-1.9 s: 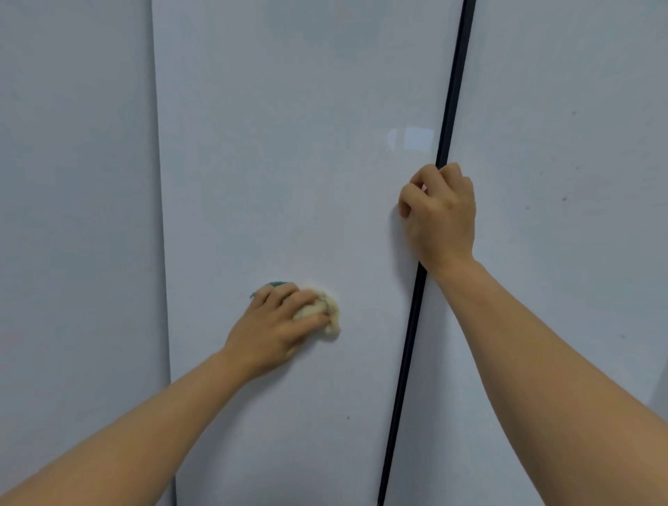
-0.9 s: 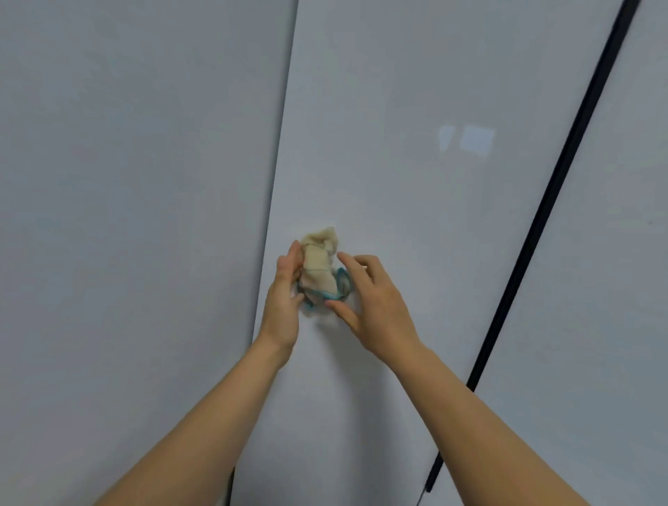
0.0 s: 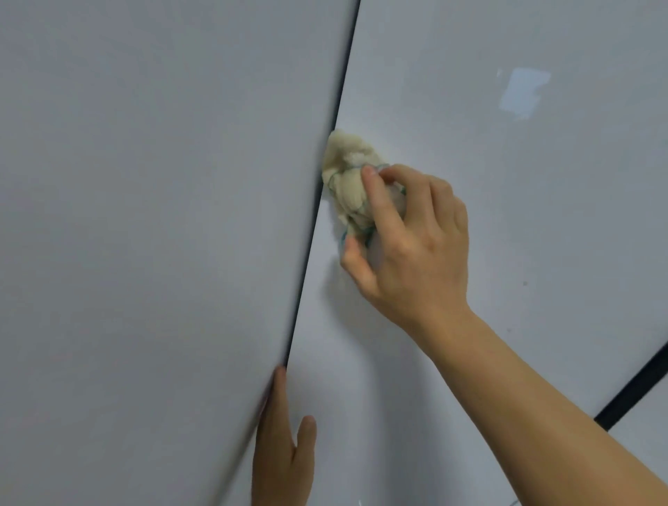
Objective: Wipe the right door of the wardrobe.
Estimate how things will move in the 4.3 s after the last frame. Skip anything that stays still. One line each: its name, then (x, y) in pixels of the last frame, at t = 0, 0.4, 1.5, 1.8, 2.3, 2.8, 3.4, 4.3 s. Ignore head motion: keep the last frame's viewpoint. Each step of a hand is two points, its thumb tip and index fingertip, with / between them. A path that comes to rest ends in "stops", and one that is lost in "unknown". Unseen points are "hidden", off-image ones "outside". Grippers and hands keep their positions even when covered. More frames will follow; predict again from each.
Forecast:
pale yellow cleaning cloth with teal trim: (357, 188) (320, 248) (503, 284) (528, 300) (523, 366) (516, 418) (430, 411) (359, 358)
left hand: (308, 420)/(281, 364) (290, 429)/(279, 369) (373, 410)/(333, 335) (362, 409)/(331, 335) (396, 431)/(396, 364) (365, 450)/(359, 389) (359, 458)/(361, 423) (271, 430)/(295, 406)
right hand: (365, 225)/(378, 174) (343, 266)/(329, 245) (510, 324)/(526, 290) (548, 328)/(553, 298) (546, 394)/(549, 367) (532, 441)/(542, 419) (437, 430)/(447, 409) (370, 384)/(372, 356)

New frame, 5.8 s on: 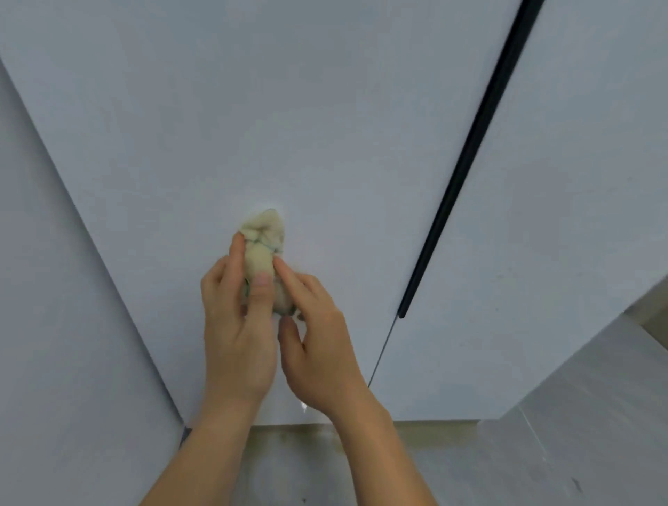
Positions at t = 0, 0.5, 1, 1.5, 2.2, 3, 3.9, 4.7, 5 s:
pale yellow cleaning cloth with teal trim: (263, 256) outside (452, 109) (463, 125) outside (395, 293) (119, 167) (158, 235) (235, 307)
left hand: (257, 262)/(243, 230) outside (437, 120)/(453, 104) (474, 114)/(464, 105) outside (369, 294)/(389, 295) (133, 194)/(100, 145) (155, 272)/(160, 220) (234, 328)/(241, 301)
right hand: (291, 315)/(281, 257) (487, 227)/(490, 213) (455, 199)/(455, 198) (454, 199)/(456, 195) (521, 191)/(462, 190) (514, 205)/(463, 194) (285, 289)/(275, 267) (278, 289)/(269, 278) (320, 290)/(303, 264)

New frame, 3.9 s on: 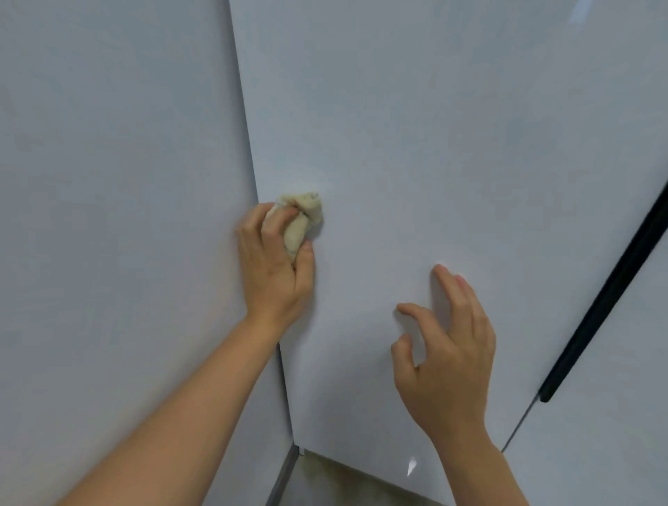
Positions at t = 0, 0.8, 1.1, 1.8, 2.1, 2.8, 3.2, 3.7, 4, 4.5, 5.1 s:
pale yellow cleaning cloth with teal trim: (296, 220) (310, 272) (356, 343) (460, 363) (439, 366) (279, 258) (283, 282) (295, 367) (295, 387) (318, 440) (408, 463)
left hand: (300, 240)/(289, 205) (302, 300)/(314, 260) (352, 363)/(362, 339) (466, 389)/(471, 364) (429, 380)/(441, 367) (297, 287)/(279, 260) (301, 303)/(276, 281) (324, 386)/(284, 370) (307, 393)/(292, 385) (322, 435)/(307, 438) (393, 452)/(398, 456)
right hand: (407, 338)/(400, 314) (398, 336)/(392, 323) (443, 347)/(428, 317) (576, 361)/(573, 362) (578, 367)/(569, 365) (471, 378)/(472, 359) (445, 384)/(440, 363) (464, 399)/(450, 384) (465, 405)/(451, 392) (426, 494)/(416, 499) outside

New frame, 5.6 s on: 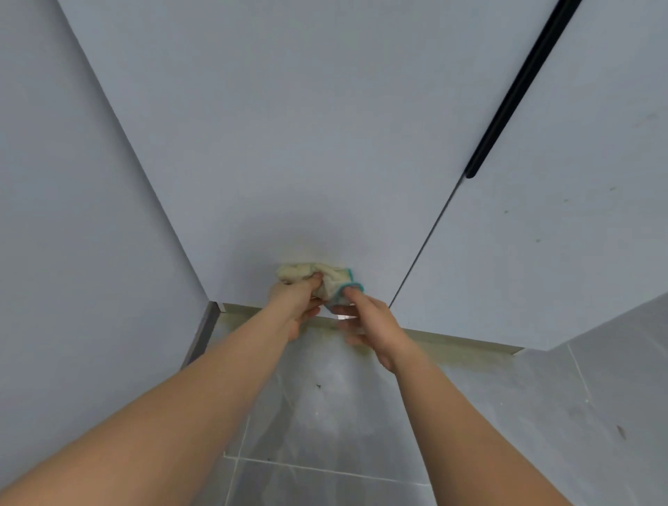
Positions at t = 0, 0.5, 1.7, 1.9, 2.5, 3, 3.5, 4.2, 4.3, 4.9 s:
pale yellow cleaning cloth with teal trim: (325, 282) (325, 259) (361, 285) (361, 296) (322, 307) (381, 311) (332, 212) (265, 260) (254, 218) (179, 238)
left hand: (323, 277)/(322, 278) (250, 247)/(247, 239) (208, 270)/(211, 264) (206, 270)/(210, 264) (202, 272)/(207, 264) (203, 270)/(208, 263) (203, 285)/(212, 267) (200, 303)/(206, 293) (197, 304)/(203, 285) (201, 330)/(214, 325)
right hand: (343, 290)/(334, 300) (327, 259)/(326, 268) (339, 279)/(361, 283) (335, 286)/(355, 294) (298, 299)/(312, 309) (372, 299)/(382, 310) (312, 212)/(327, 212) (260, 279)/(263, 251) (249, 228)/(250, 205) (196, 259)/(186, 247)

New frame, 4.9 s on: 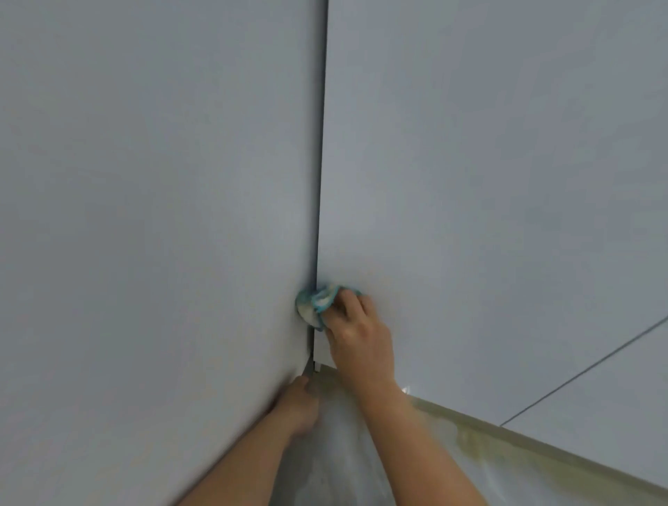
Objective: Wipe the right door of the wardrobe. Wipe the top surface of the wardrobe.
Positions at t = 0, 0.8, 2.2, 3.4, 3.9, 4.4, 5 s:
pale yellow cleaning cloth with teal trim: (322, 304) (515, 366) outside hidden hidden hidden hidden
left hand: (310, 397)/(319, 391) (333, 322)/(339, 333) outside unknown
right hand: (332, 326)/(328, 314) (492, 371)/(516, 362) outside unknown

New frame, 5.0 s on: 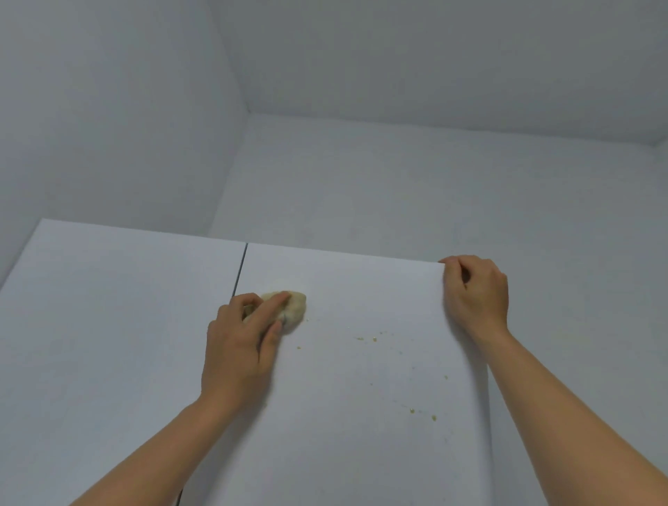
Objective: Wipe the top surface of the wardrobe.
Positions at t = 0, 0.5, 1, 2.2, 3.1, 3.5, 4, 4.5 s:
pale yellow cleaning cloth with teal trim: (282, 309) (285, 258) (302, 249) (411, 333) (447, 366) (425, 306) (452, 304) (427, 448)
left hand: (275, 323)/(284, 296) (274, 266)/(280, 251) (292, 255)/(297, 243) (409, 336)/(401, 323) (455, 371)/(438, 362) (428, 306)/(412, 296) (455, 305)/(438, 297) (431, 460)/(422, 455)
right hand: (459, 261)/(438, 269) (460, 265)/(441, 273) (455, 269)/(439, 270) (461, 270)/(443, 271) (468, 265)/(460, 269) (468, 266)/(460, 268) (473, 268)/(460, 272) (473, 269)/(463, 262)

